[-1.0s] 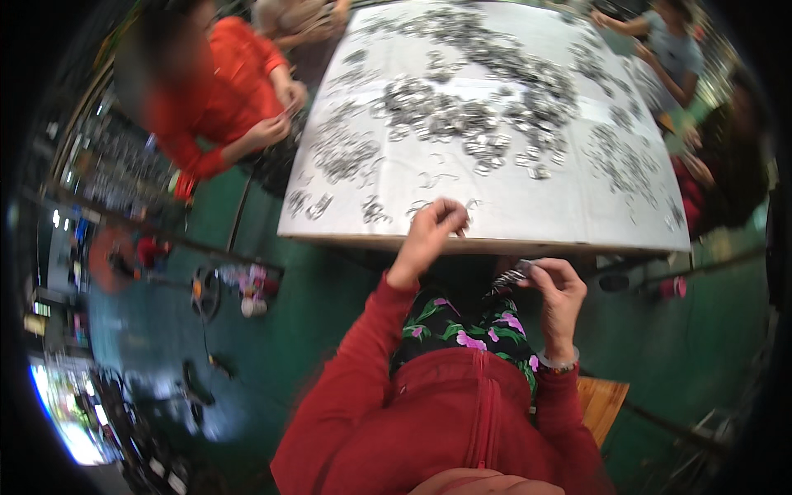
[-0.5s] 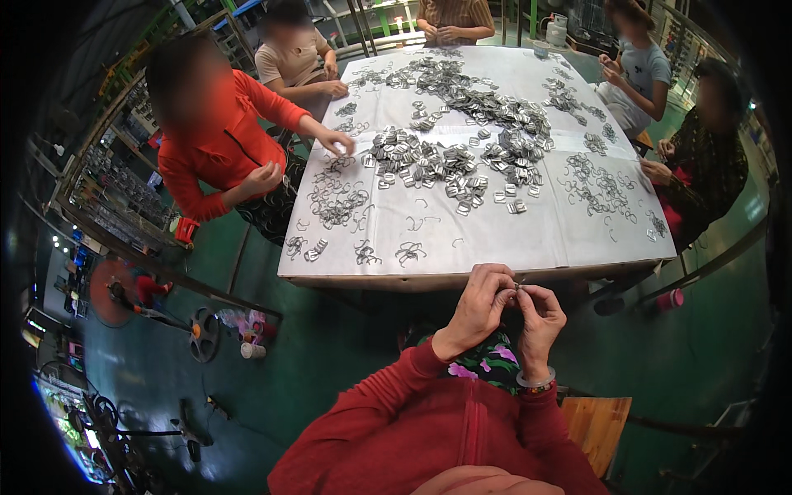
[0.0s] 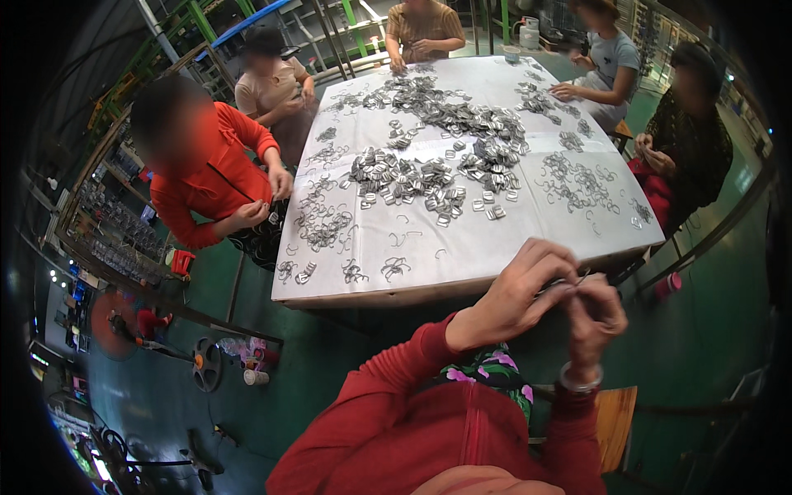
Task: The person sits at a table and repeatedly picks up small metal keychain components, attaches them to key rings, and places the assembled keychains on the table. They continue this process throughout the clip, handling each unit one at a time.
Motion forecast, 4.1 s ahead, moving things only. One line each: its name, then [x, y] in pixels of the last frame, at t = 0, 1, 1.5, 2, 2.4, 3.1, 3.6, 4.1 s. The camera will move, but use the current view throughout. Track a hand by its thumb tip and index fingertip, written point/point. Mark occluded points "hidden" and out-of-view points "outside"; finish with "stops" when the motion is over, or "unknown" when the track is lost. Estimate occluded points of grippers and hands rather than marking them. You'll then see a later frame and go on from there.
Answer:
left hand: [564, 283]/[568, 273] [516, 293]/[522, 289] [512, 288]/[518, 284] [514, 296]/[520, 294] [467, 382]/[470, 375] [429, 367]/[426, 368] [347, 266]/[344, 286] [337, 245]/[333, 243]

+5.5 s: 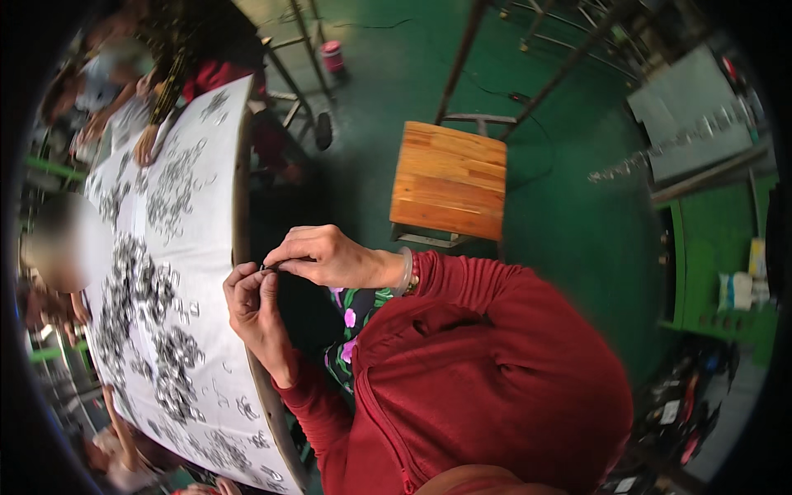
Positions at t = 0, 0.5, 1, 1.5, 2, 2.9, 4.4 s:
chain of linked metal buckles: [674, 141] [674, 141] [685, 130] [676, 135] [653, 139] hidden hidden
small metal buckle with hook: [266, 269] [371, 246] [420, 214] [402, 205] [506, 195] hidden hidden
left hand: [271, 273]/[270, 272] [358, 252]/[359, 252] [420, 225]/[416, 220] [394, 212]/[392, 204] [502, 195]/[499, 192] [567, 217]/[556, 203] [350, 405]/[339, 403]
right hand: [287, 267]/[273, 260] [447, 205]/[454, 183] [586, 153]/[607, 169] [591, 155]/[600, 171] [573, 173]/[588, 179] [590, 214]/[592, 208] outside

